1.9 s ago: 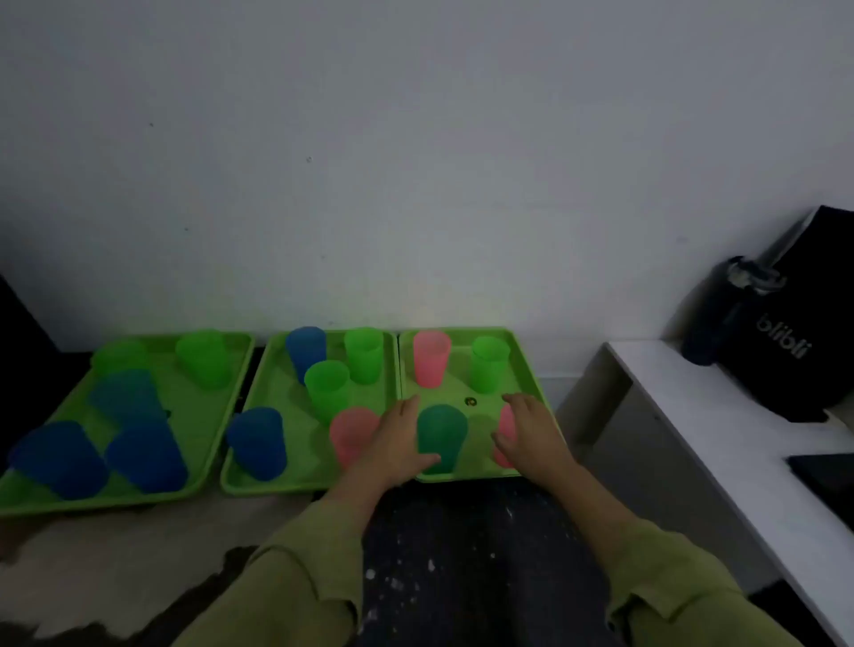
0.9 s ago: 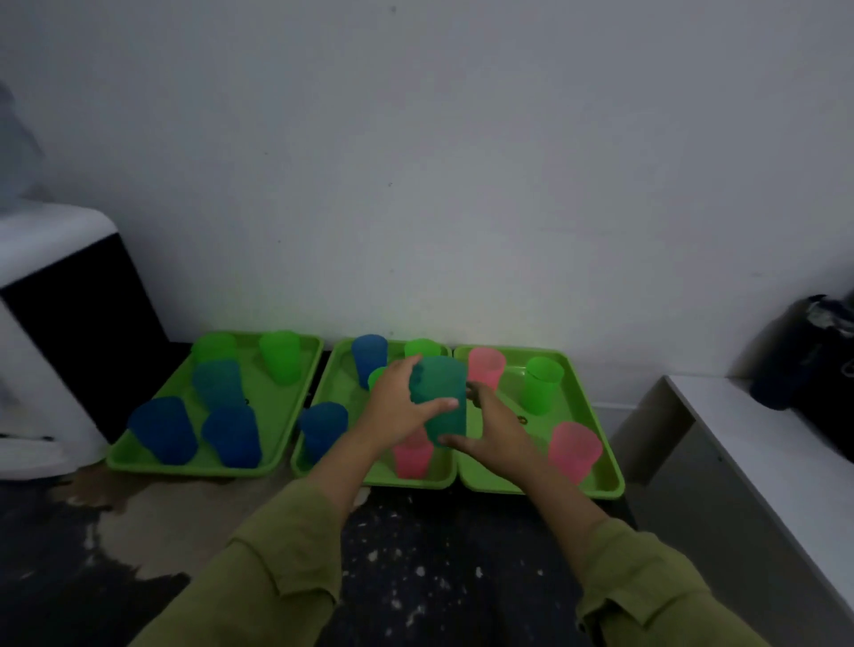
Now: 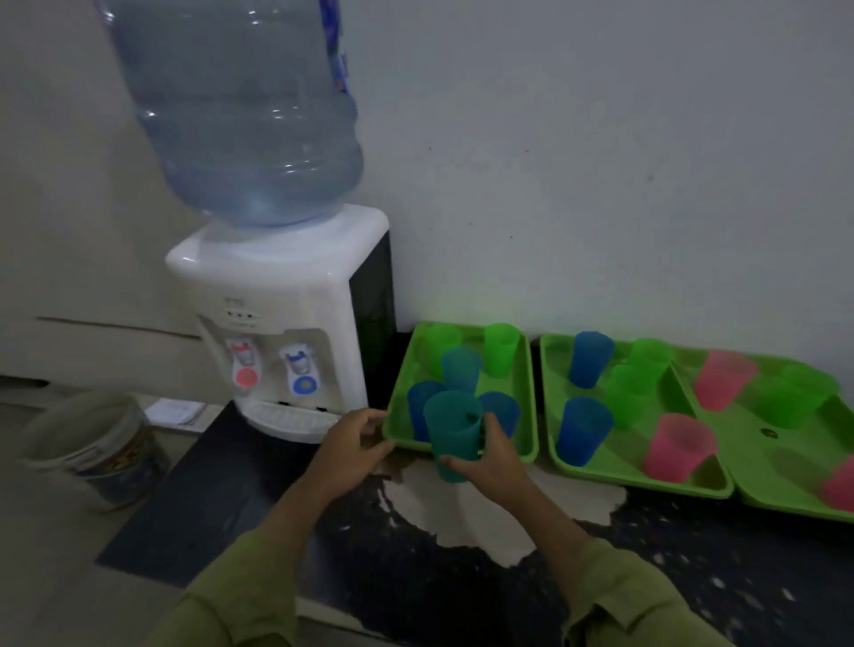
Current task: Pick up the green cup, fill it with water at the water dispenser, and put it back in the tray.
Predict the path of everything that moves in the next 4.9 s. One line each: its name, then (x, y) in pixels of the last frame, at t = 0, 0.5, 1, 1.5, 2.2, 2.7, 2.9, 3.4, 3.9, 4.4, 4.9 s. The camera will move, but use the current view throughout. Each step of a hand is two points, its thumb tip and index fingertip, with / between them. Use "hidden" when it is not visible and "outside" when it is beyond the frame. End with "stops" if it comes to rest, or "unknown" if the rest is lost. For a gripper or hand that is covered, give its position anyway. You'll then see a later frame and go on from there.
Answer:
dark green plastic cup: (454, 432) (354, 421) (275, 418) (257, 400) (260, 396) stops
red dispenser tap lever: (244, 370) (244, 370) (244, 370) (244, 370) (247, 372) (242, 368) (249, 371) (221, 361) (213, 349) (221, 351) (222, 351)
left hand: (391, 442)/(387, 416) (271, 424)/(266, 415) (236, 373)/(234, 369) (234, 367)/(237, 369) (235, 365)/(232, 373) (234, 363)/(233, 365) (239, 370)/(228, 382) (206, 351)/(203, 373) (197, 342)/(192, 361) (215, 340)/(208, 364) (210, 336)/(214, 362)
right hand: (440, 458)/(462, 422) (344, 447)/(365, 409) (260, 443)/(283, 418) (231, 416)/(266, 403) (240, 405)/(273, 381) stops

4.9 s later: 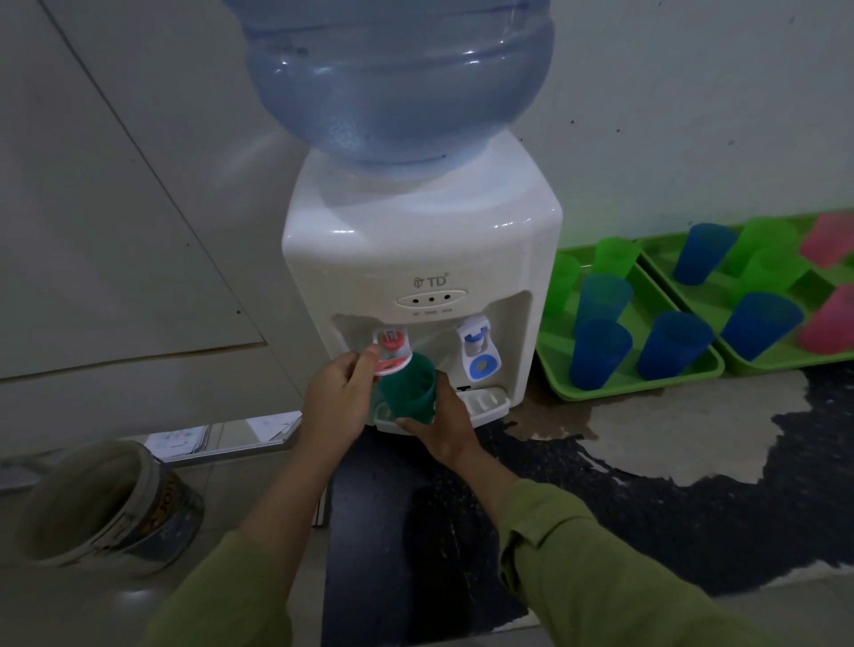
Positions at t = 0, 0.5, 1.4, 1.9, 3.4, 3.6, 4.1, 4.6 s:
dark green plastic cup: (407, 390) (408, 389) (411, 395) (417, 398) (752, 403) (813, 367) outside outside
red dispenser tap lever: (391, 356) (391, 356) (399, 378) (403, 370) stops
left hand: (373, 342)/(377, 373) (372, 344)/(379, 379) (384, 375)/(378, 394) (385, 370)/(381, 389) outside/(777, 375) outside/(827, 336) outside outside
right hand: (395, 420)/(420, 373) (396, 421)/(420, 373) (397, 423)/(420, 376) (400, 426)/(423, 383) (774, 455)/(771, 390) (848, 418)/(842, 365) outside outside

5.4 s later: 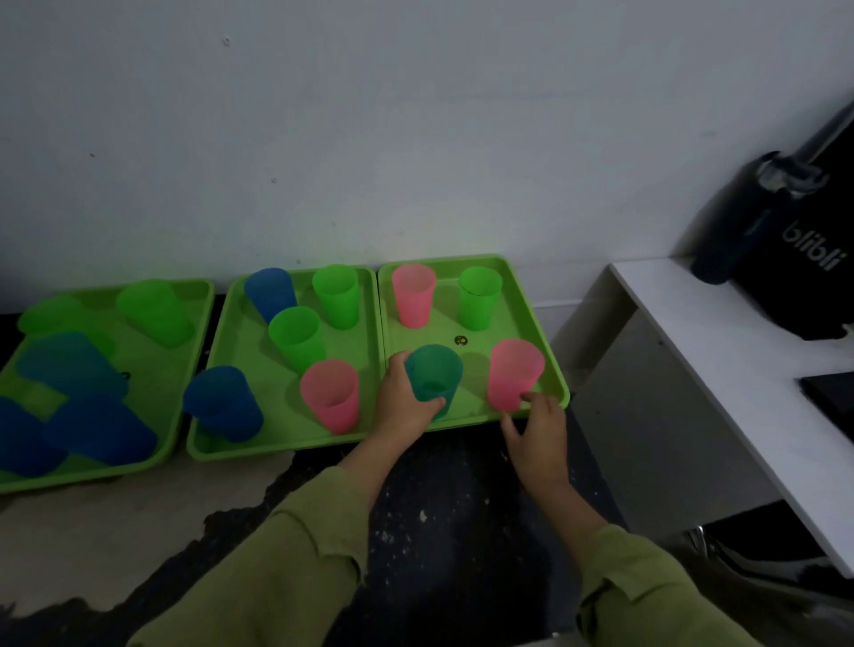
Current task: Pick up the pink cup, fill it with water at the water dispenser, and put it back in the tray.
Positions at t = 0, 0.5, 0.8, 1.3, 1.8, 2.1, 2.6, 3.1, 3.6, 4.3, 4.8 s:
pink plastic cup: (512, 375) (513, 371) (510, 342) (363, 296) (81, 375) outside outside outside outside outside outside
left hand: (446, 401)/(414, 353) (438, 415)/(407, 361) (431, 401)/(404, 351) (337, 355)/(312, 280) (80, 434)/(52, 367) outside outside outside outside outside outside
right hand: (503, 417)/(521, 400) (489, 383)/(533, 355) (483, 352)/(535, 324) (325, 313)/(385, 261) (16, 415)/(77, 352) outside outside outside outside outside outside

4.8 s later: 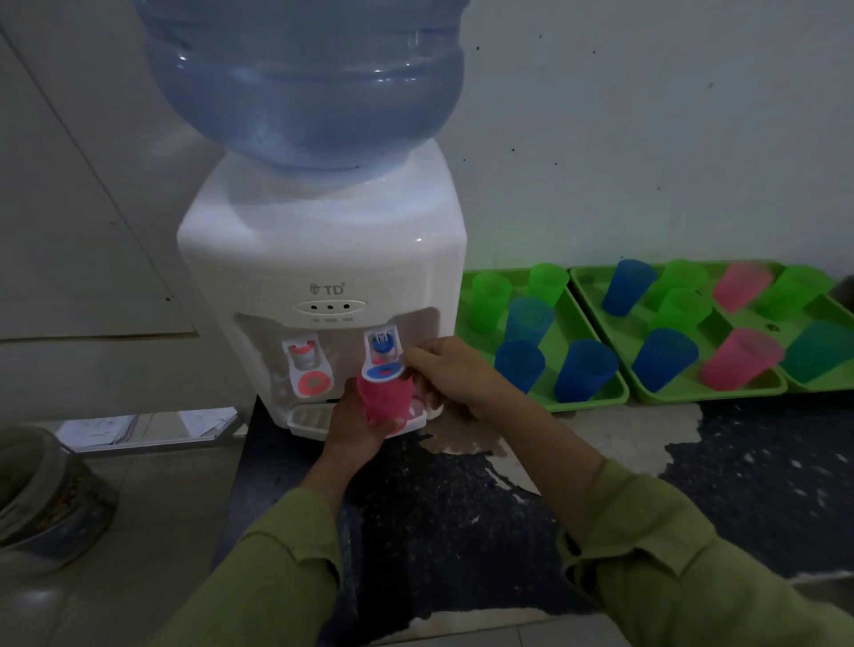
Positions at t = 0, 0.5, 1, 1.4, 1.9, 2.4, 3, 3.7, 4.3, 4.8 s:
pink plastic cup: (386, 396) (386, 396) (385, 396) (384, 396) (384, 396) (385, 396) (384, 403) (386, 399) (396, 425) (565, 434)
blue dispenser tap lever: (384, 363) (384, 363) (384, 363) (384, 363) (384, 363) (384, 363) (390, 381) (387, 369) stops
left hand: (402, 422)/(372, 379) (402, 422)/(373, 379) (403, 423)/(374, 380) (404, 423)/(373, 380) (404, 422)/(372, 380) (402, 422)/(371, 382) (406, 417)/(375, 382) (403, 420)/(375, 382) (429, 455)/(387, 420) (621, 473)/(576, 422)
right hand: (401, 354)/(404, 377) (425, 338)/(461, 310) (427, 335)/(452, 318) (427, 337)/(451, 317) (425, 337)/(451, 318) (436, 315)/(452, 346) (405, 373)/(418, 386) (426, 374)/(429, 375) (497, 441)/(501, 401) (621, 472)/(604, 413)

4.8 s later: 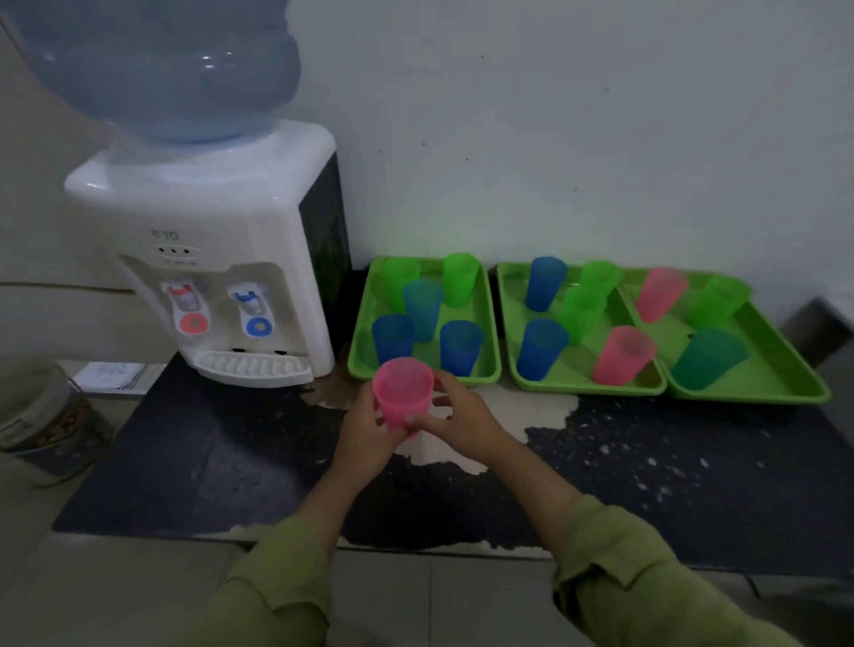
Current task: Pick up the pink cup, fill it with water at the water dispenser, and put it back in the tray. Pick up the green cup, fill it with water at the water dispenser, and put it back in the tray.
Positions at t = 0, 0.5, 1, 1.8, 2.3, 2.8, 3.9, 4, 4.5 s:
pink plastic cup: (403, 392) (526, 391) (693, 411) (783, 355) (767, 365) stops
bright green plastic cup: (717, 302) (717, 302) (717, 302) (717, 302) (717, 302) (717, 302) (727, 300) (730, 293) (704, 246)
left hand: (423, 425)/(396, 377) (545, 430)/(526, 377) (612, 403)/(600, 379) (622, 400)/(602, 382) (630, 387)/(609, 368) (710, 301)/(693, 285) (763, 298)/(723, 267) (767, 292)/(726, 261) (750, 242)/(705, 210)
right hand: (405, 417)/(419, 371) (514, 413)/(540, 375) (685, 419)/(716, 392) (780, 356)/(815, 345) (766, 364)/(797, 354) (804, 321)/(796, 320) (769, 332)/(765, 307) (768, 320)/(768, 302) (744, 271)/(746, 255)

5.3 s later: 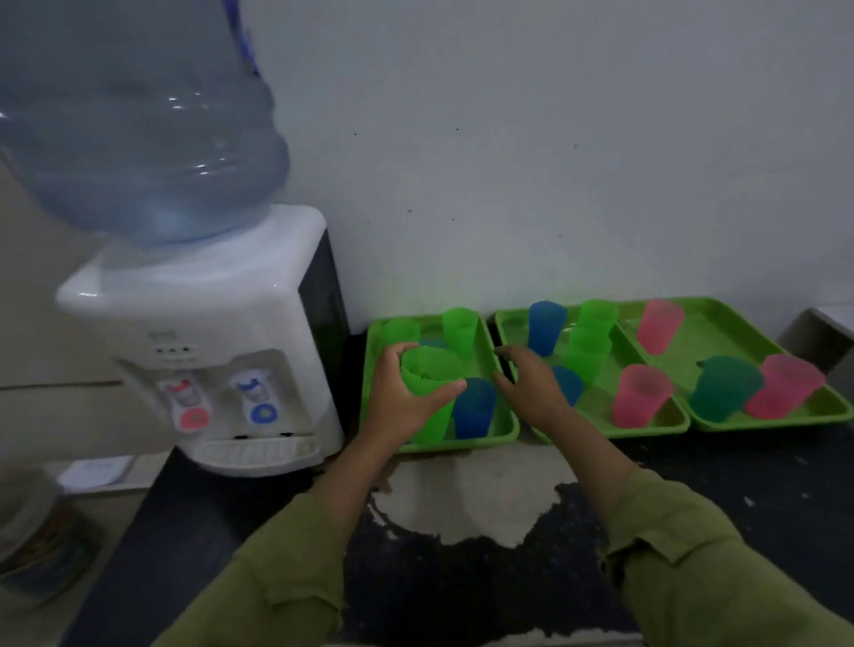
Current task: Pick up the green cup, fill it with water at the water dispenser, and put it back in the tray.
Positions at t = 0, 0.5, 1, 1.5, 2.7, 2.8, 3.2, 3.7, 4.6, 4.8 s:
bright green plastic cup: (431, 392) (322, 467) (265, 474) (250, 452) (276, 431) stops
blue dispenser tap lever: (259, 406) (259, 406) (259, 406) (259, 406) (259, 406) (260, 407) (258, 412) (245, 404) (238, 399) (239, 399)
left hand: (462, 386)/(419, 350) (348, 447)/(318, 433) (289, 451)/(278, 433) (270, 441)/(251, 418) (243, 413)/(244, 401) (244, 410)/(242, 405) (239, 411)/(238, 409) (222, 405)/(226, 404) (217, 398)/(215, 401) (217, 398)/(215, 401)
right hand: (494, 375)/(498, 352) (390, 395)/(392, 376) (285, 364)/(316, 326) (293, 393)/(301, 404) (246, 447)/(282, 418) (249, 447)/(283, 417) (248, 449)/(284, 419) (254, 455)/(291, 419) stops

